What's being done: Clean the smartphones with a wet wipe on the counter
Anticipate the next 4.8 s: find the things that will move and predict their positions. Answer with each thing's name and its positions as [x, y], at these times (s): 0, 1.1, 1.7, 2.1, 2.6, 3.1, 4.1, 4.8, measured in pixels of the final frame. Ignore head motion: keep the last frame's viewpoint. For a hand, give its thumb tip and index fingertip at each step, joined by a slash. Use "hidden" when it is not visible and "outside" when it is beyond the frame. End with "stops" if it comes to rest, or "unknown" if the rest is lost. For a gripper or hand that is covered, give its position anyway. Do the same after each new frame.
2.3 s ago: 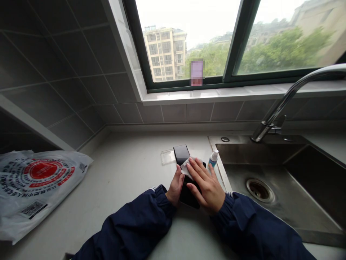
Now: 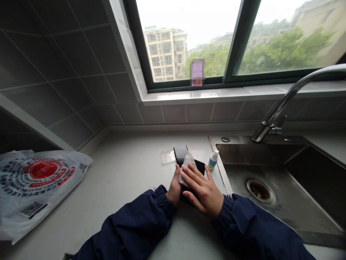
pink-backed smartphone: [192, 183] [192, 182] [192, 183] [193, 189] [191, 185] [191, 185] [184, 169] [187, 174]
white wet wipe: [187, 166] [187, 165] [187, 166] [187, 166] [186, 167] [186, 166] [182, 176] [185, 166]
left hand: [178, 164]/[196, 165] [179, 164]/[196, 165] [178, 164]/[196, 164] [180, 165]/[196, 163] [178, 163]/[195, 161] [178, 164]/[195, 161] [168, 159]/[189, 160] [173, 163]/[193, 165]
right hand: [187, 190]/[181, 172] [187, 190]/[181, 172] [187, 189]/[181, 172] [191, 182]/[188, 163] [189, 184]/[186, 165] [190, 184]/[186, 166] [187, 194]/[178, 188] [186, 192]/[179, 173]

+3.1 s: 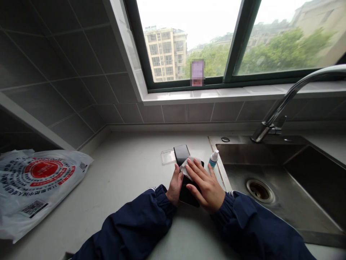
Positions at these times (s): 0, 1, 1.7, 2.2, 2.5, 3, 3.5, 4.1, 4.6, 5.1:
pink-backed smartphone: [191, 185] [184, 169] [187, 174] [192, 189] [187, 179] [180, 170] [178, 168] [180, 168] [186, 170] [186, 171]
white wet wipe: [186, 166] [181, 175] [185, 165] [189, 166] [189, 163] [185, 171] [180, 178] [179, 177] [183, 170] [183, 170]
left hand: [178, 164]/[195, 160] [168, 158]/[189, 159] [173, 163]/[193, 165] [178, 170]/[196, 163] [172, 163]/[187, 156] [166, 159]/[181, 153] [163, 158]/[182, 157] [165, 158]/[187, 160] [170, 163]/[193, 169] [171, 162]/[193, 170]
right hand: [189, 184]/[186, 166] [187, 194]/[178, 187] [186, 192]/[179, 173] [191, 183]/[191, 161] [191, 183]/[188, 163] [188, 191]/[181, 178] [184, 206]/[176, 186] [182, 212]/[174, 185] [183, 202]/[176, 179] [183, 200]/[176, 178]

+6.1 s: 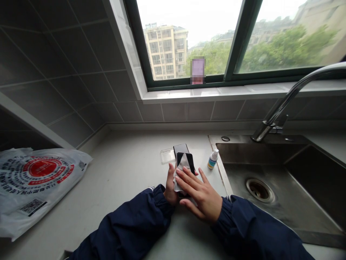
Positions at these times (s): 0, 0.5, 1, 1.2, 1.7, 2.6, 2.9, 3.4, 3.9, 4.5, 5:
pink-backed smartphone: [186, 170] [191, 189] [192, 190] [192, 190] [191, 188] [190, 186] [190, 186] [190, 186] [190, 185] [175, 165] [190, 187]
white wet wipe: [182, 169] [186, 167] [185, 167] [185, 167] [185, 166] [184, 167] [184, 167] [184, 167] [184, 167] [178, 175] [186, 167]
left hand: [171, 162]/[192, 171] [179, 171]/[195, 163] [179, 170]/[194, 162] [179, 170]/[194, 162] [179, 170]/[193, 162] [178, 168]/[192, 161] [177, 168]/[192, 162] [177, 168]/[192, 161] [177, 168]/[192, 162] [158, 156]/[179, 157] [178, 169]/[196, 163]
right hand: [183, 199]/[176, 177] [188, 185]/[187, 164] [188, 186]/[187, 164] [188, 185]/[187, 164] [187, 186]/[186, 164] [187, 186]/[185, 165] [187, 187]/[185, 165] [187, 187]/[185, 165] [187, 187]/[184, 166] [181, 206]/[174, 183] [189, 184]/[189, 162]

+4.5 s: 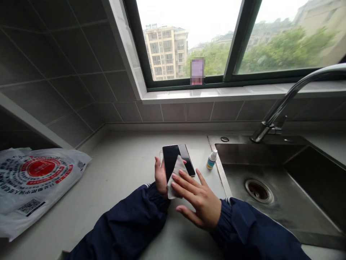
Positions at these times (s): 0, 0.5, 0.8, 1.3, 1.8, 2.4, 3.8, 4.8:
pink-backed smartphone: [174, 165] [188, 187] [188, 189] [189, 186] [191, 190] [179, 166] [180, 163] [178, 162]
white wet wipe: [177, 176] [185, 167] [186, 167] [193, 165] [184, 167] [183, 174] [184, 190] [193, 176]
left hand: [157, 156]/[178, 157] [177, 169]/[195, 164] [178, 172]/[194, 163] [177, 172]/[192, 162] [179, 171]/[189, 167] [164, 157]/[183, 153] [167, 157]/[176, 149] [179, 167]/[163, 148]
right hand: [179, 206]/[172, 184] [188, 185]/[188, 163] [189, 184]/[189, 162] [200, 176]/[196, 159] [190, 186]/[183, 168] [190, 187]/[179, 179] [186, 179]/[183, 180] [192, 173]/[188, 171]

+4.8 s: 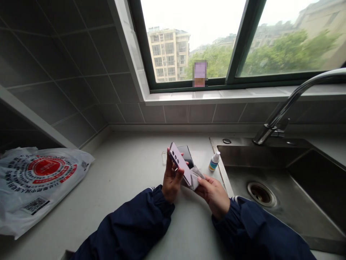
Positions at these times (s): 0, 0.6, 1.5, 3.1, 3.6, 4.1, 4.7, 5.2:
pink-backed smartphone: [181, 164] [180, 165] [193, 188] [193, 184] [193, 184] [193, 186] [184, 168] [181, 166]
white wet wipe: [196, 178] [189, 172] hidden [195, 168] [195, 164] [191, 164] [188, 171] [189, 171]
left hand: [183, 169]/[166, 150] [174, 160]/[177, 154] [191, 176]/[203, 165] [190, 175]/[200, 163] [188, 174]/[199, 162] [189, 174]/[200, 163] [176, 162]/[190, 164] [176, 160]/[182, 157]
right hand: [195, 175]/[190, 172] [189, 194]/[186, 171] unknown

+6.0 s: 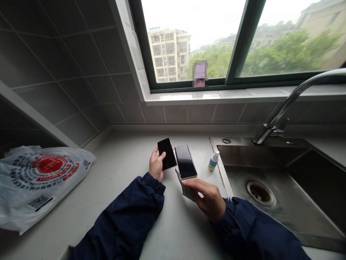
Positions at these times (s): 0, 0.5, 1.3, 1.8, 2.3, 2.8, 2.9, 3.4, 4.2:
white wet wipe: [187, 188] [186, 189] [186, 189] [190, 192] [199, 194] [197, 190] [197, 190] [196, 189] [196, 187]
left hand: [167, 153]/[160, 147] [168, 156]/[161, 146] [168, 160]/[167, 151] [177, 163]/[180, 155] [189, 174]/[194, 168] [190, 173]/[192, 167] [190, 173]/[192, 167] [187, 170]/[189, 165] [187, 169]/[185, 162]
right hand: [192, 188]/[183, 185] [191, 190]/[182, 186] [191, 188]/[183, 186] [194, 182]/[188, 179] [193, 178]/[192, 167] [193, 176]/[191, 170] [193, 175]/[190, 170] [194, 173]/[194, 174] [195, 172]/[192, 169]

